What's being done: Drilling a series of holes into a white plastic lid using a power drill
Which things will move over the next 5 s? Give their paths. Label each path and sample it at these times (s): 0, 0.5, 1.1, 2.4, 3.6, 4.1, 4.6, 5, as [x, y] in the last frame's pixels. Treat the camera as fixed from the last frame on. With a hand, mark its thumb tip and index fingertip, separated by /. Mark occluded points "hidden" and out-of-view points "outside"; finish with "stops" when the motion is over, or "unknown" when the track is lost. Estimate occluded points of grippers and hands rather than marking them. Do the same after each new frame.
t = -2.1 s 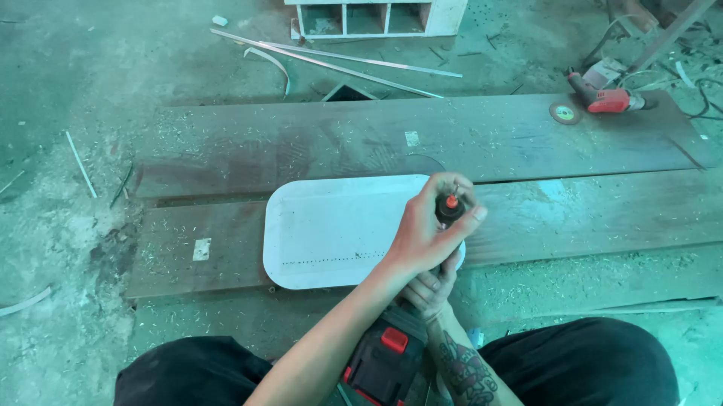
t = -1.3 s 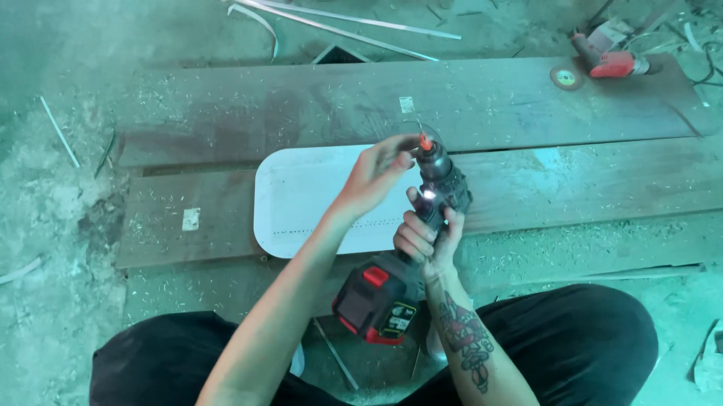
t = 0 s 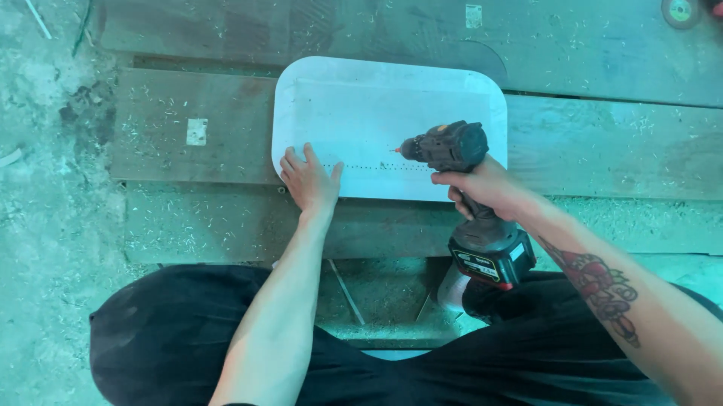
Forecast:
black and red cordless drill: [465, 175] [446, 181] [447, 179] [435, 168] [429, 163] [433, 155] [429, 159] [425, 156]
left hand: [341, 166]/[307, 146] [363, 174]/[365, 148] [367, 177]/[369, 151] stops
right hand: [441, 180]/[442, 179] [417, 185]/[421, 188] [422, 182]/[427, 189] [417, 178]/[428, 184] [414, 173]/[427, 179] [419, 164]/[432, 169] [416, 172]/[427, 175] [415, 168]/[426, 175]

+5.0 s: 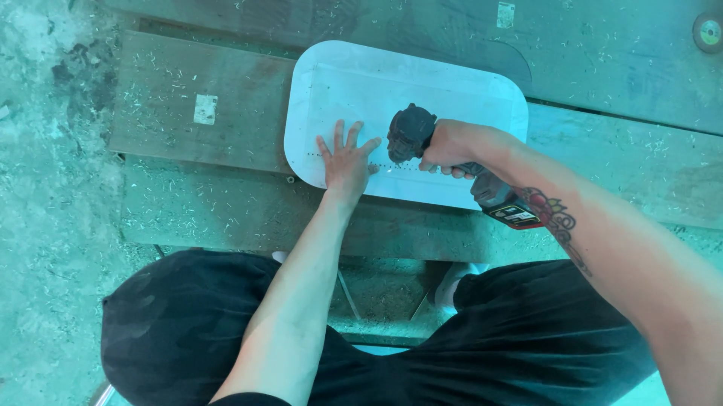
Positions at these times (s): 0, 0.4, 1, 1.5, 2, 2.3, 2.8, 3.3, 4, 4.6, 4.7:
black and red cordless drill: [436, 151] [436, 152] [438, 154] [440, 155] [443, 155] [445, 153] [445, 158] [449, 163] [452, 169] stops

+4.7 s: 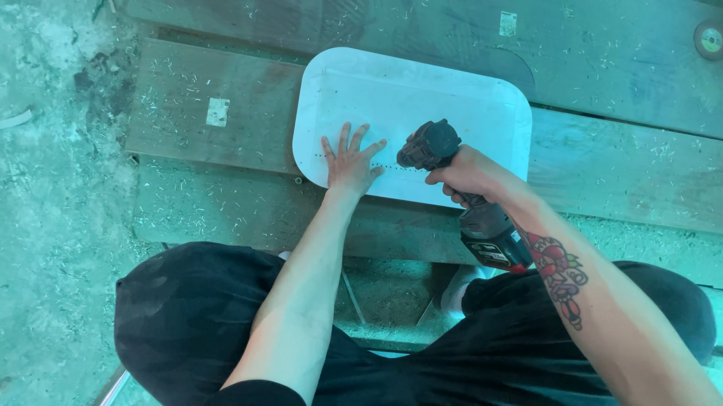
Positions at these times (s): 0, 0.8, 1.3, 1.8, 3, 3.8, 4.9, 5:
black and red cordless drill: [453, 174] [441, 167] [435, 163] [434, 162] [435, 163] [452, 170] [503, 172] [515, 173]
left hand: [381, 170]/[385, 143] [378, 171]/[383, 144] [376, 170]/[382, 144] [376, 171]/[382, 145] [375, 173]/[380, 147] [374, 171]/[378, 146] [536, 73]/[531, 94] [556, 80]/[541, 100]
right hand: [431, 178]/[438, 182] [422, 174]/[433, 179] [418, 170]/[431, 176] [415, 170]/[429, 176] [406, 167]/[425, 175] [417, 173]/[434, 182] [466, 177]/[469, 207] [472, 174]/[465, 203]

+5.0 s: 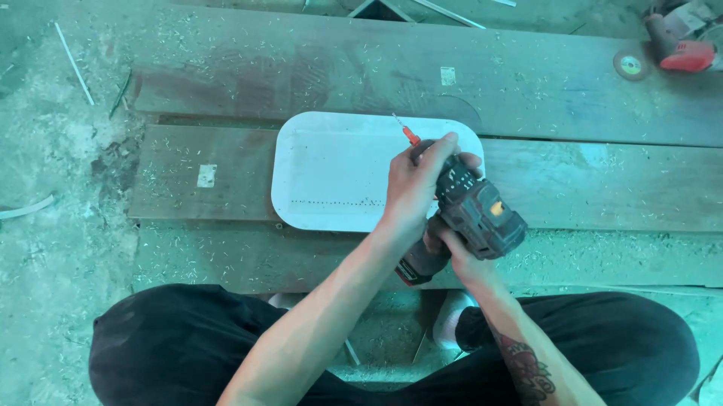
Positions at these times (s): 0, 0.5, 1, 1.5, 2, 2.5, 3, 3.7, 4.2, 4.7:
black and red cordless drill: [461, 214] [495, 217] [492, 223] [475, 209] [481, 219] [461, 225] [429, 244] [425, 242] [412, 205] [408, 204]
left hand: [462, 138]/[462, 153] [450, 125]/[453, 119] [453, 134]/[459, 125] [291, 179]/[282, 176] [410, 282]/[418, 259] [364, 232]/[361, 216] [360, 219]/[358, 203] [363, 224]/[363, 207] stops
right hand: [432, 219]/[433, 246] [471, 227]/[454, 203] [473, 231]/[453, 208] [450, 194]/[454, 215] [460, 202]/[462, 198] [437, 212]/[439, 222] [403, 245]/[408, 251] [404, 240]/[411, 250] [402, 215]/[409, 222] [395, 214]/[403, 221]

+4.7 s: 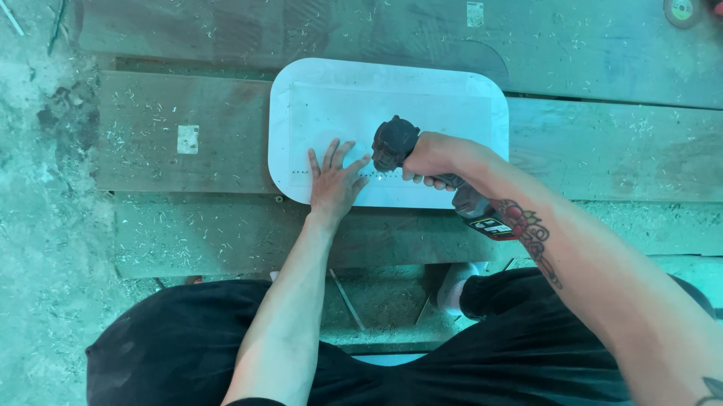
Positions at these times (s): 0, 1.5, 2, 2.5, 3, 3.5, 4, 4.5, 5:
black and red cordless drill: [421, 161] [429, 164] [437, 160] [449, 154] [430, 172] [430, 172] [419, 167] stops
right hand: [406, 172]/[415, 180] [402, 169]/[419, 177] [408, 167]/[422, 174] [418, 156]/[425, 161] [403, 175]/[413, 178] [406, 178]/[414, 180] [400, 174]/[410, 181] stops

